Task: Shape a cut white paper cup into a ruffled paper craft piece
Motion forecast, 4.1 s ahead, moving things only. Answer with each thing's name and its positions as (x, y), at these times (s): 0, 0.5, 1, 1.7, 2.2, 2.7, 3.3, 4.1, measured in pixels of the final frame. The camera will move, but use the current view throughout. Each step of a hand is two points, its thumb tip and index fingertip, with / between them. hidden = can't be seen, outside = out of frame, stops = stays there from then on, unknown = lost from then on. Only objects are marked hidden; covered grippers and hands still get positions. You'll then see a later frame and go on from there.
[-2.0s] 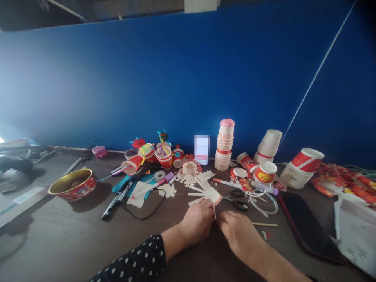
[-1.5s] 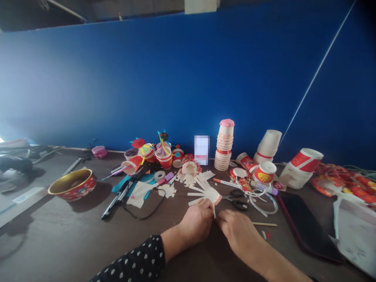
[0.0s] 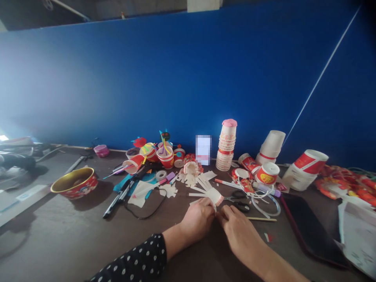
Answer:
left hand: (213, 213)/(212, 221) (209, 216)/(213, 219) (210, 213)/(214, 217) stops
right hand: (226, 219)/(219, 221) (224, 222)/(217, 223) (222, 217)/(216, 220) (226, 221)/(218, 223) (224, 219)/(216, 219) (223, 217)/(215, 211) (224, 219)/(216, 218) (225, 218)/(214, 211)

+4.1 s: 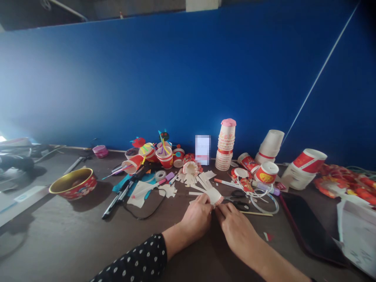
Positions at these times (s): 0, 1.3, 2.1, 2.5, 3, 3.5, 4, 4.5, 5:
thin wooden stick: (253, 213) (260, 214) (262, 213) (270, 213) (270, 213) (272, 214) stops
left hand: (208, 210)/(212, 215) (211, 210)/(212, 211) (214, 203)/(216, 206) (213, 204)/(213, 209) stops
right hand: (224, 217)/(214, 211) (226, 208)/(218, 209) (225, 204)/(220, 210) (224, 205)/(220, 209) (225, 205)/(222, 211) (225, 205)/(221, 210) (225, 204)/(220, 209) (225, 204)/(222, 211) (228, 205)/(224, 210)

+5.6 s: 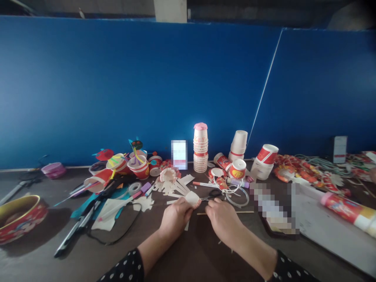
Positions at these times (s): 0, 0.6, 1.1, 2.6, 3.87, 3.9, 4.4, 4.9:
thin wooden stick: (241, 212) (237, 216) (237, 216) (237, 216) (251, 225) (250, 224) (242, 220) (234, 215)
left hand: (190, 208)/(194, 211) (190, 209)/(190, 212) (190, 211)/(191, 213) (195, 231)/(198, 223) (195, 224)/(192, 230) (195, 223)/(192, 230) (195, 219)/(192, 224) (193, 218)/(192, 222)
right hand: (210, 210)/(210, 218) (203, 207)/(197, 209) (200, 206)/(200, 213) (200, 210)/(198, 213) (206, 216)/(205, 220) (206, 216)/(205, 220) (204, 221)/(200, 226) (202, 222)/(196, 223)

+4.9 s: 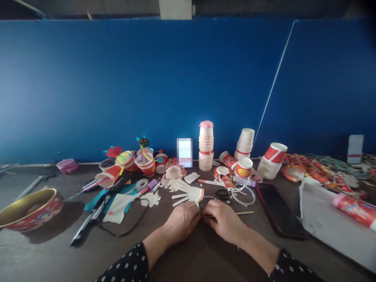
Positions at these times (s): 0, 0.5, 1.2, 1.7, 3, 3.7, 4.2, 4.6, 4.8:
left hand: (199, 214)/(198, 219) (194, 219)/(197, 219) (194, 220)/(197, 222) (196, 220)/(198, 225) (193, 223)/(197, 221) stops

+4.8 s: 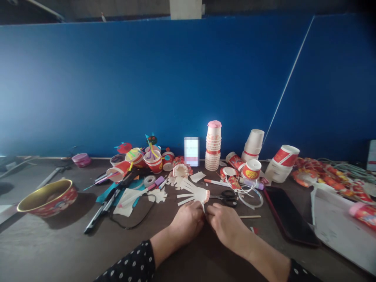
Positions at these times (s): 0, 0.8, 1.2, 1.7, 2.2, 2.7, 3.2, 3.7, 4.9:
thin wooden stick: (246, 217) (245, 216) (246, 216) (245, 215) (245, 214) (244, 213) (242, 210) stops
right hand: (209, 217)/(209, 225) (209, 214)/(209, 222) (211, 217)/(209, 223) (211, 222)/(210, 228) (211, 222)/(210, 227) (210, 220)/(208, 223) (212, 217)/(207, 219) (211, 217)/(207, 222) (212, 217)/(204, 219)

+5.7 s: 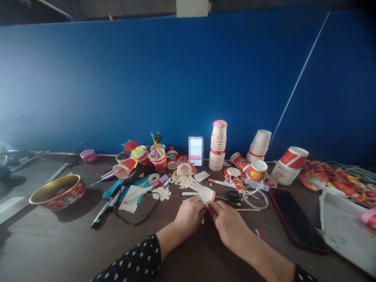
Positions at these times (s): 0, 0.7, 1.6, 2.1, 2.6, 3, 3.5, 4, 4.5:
left hand: (205, 209)/(206, 215) (203, 207)/(205, 213) (204, 207)/(205, 214) (205, 205)/(204, 212) (204, 205)/(203, 210) (205, 205)/(204, 212) (205, 203)/(205, 209) (205, 204)/(205, 210) (205, 202)/(206, 207)
right hand: (214, 216)/(207, 213) (215, 216)/(209, 217) (214, 213)/(208, 213) (215, 214)/(207, 210) (216, 214)/(207, 211) (215, 214)/(206, 208) (216, 214)/(206, 209) (216, 211)/(205, 207) (216, 203)/(210, 207)

